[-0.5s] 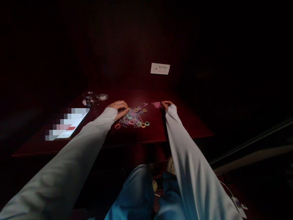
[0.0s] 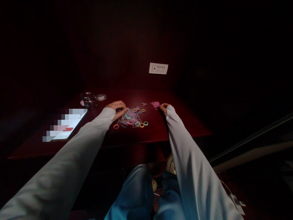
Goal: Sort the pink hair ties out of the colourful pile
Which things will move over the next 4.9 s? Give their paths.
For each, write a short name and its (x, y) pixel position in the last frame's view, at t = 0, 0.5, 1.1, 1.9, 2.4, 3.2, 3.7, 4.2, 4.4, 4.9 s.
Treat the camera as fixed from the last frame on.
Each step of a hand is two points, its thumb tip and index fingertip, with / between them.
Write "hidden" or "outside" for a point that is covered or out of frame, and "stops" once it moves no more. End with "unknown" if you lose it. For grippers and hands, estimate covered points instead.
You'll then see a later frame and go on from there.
left hand: (127, 109)/(126, 112) (127, 109)/(126, 112) (127, 109)/(126, 112) (126, 109)/(125, 112) (126, 109)/(126, 112) (127, 108)/(126, 111) (126, 108)/(126, 111) (128, 112)/(130, 110) (129, 114)/(132, 113) (128, 109)/(129, 114)
right hand: (157, 106)/(159, 110) (163, 101)/(160, 108) (157, 110)/(159, 110) (154, 109)/(157, 110) (154, 108)/(156, 110) (153, 108)/(154, 109) (152, 106)/(155, 109) (134, 103)/(136, 107) (138, 104)/(137, 109) (133, 107)/(131, 111)

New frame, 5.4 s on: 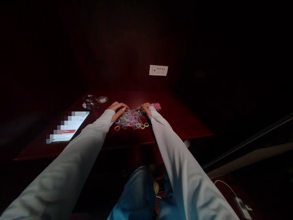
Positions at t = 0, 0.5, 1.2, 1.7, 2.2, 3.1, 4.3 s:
right hand: (140, 104)/(136, 110) (139, 106)/(137, 113) (142, 104)/(137, 111) (140, 106)/(138, 111) (135, 112)/(136, 111) (130, 109)/(132, 110) (129, 112)/(130, 113)

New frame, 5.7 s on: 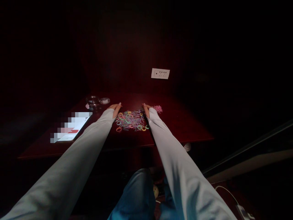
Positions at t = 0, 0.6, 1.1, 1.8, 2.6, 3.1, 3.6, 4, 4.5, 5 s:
left hand: (120, 103)/(123, 107) (126, 105)/(131, 108) (125, 104)/(132, 108) (118, 97)/(128, 106) (114, 94)/(126, 104) unknown
right hand: (142, 103)/(139, 105) (138, 103)/(134, 104) (140, 104)/(136, 108) (142, 116)/(142, 125) (127, 116)/(126, 115) (130, 120)/(128, 115) (136, 114)/(135, 111) (136, 112)/(136, 110) (150, 100)/(146, 104) (136, 109)/(136, 113)

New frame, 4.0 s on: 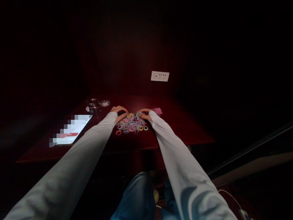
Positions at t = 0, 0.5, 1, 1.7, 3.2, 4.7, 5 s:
right hand: (136, 114)/(136, 113) (150, 102)/(146, 106) (136, 111)/(135, 115) unknown

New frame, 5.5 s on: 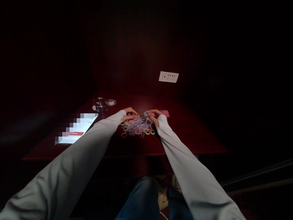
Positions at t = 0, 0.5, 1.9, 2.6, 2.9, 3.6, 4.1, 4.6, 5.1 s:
left hand: (137, 116)/(137, 116) (138, 121)/(138, 123) (142, 114)/(144, 115) (142, 120)/(142, 122) (142, 119)/(141, 122) (142, 120)/(140, 124) (142, 121)/(140, 124) (142, 120)/(140, 123) (142, 120)/(141, 121)
right hand: (146, 113)/(148, 113) (145, 115)/(147, 114) (148, 111)/(146, 115) (148, 118)/(145, 124) (148, 117)/(146, 124) (146, 118)/(148, 124) (145, 123)/(145, 122) stops

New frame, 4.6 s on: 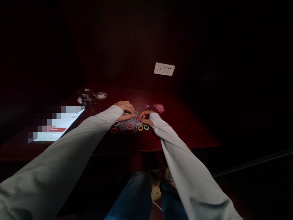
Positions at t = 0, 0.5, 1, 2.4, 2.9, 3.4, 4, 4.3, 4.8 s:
pink hair tie: hidden (139, 117) (139, 115) (168, 102) hidden hidden hidden hidden hidden
left hand: (135, 115)/(133, 117) (135, 114)/(134, 115) (137, 116)/(135, 116) (132, 104)/(132, 108) (95, 80)/(112, 92) (114, 87)/(120, 98) (122, 90)/(134, 101) (118, 87)/(129, 100) (127, 98)/(129, 110)
right hand: (139, 119)/(138, 118) (138, 118)/(139, 117) (138, 114)/(140, 115) (167, 101)/(166, 106) unknown

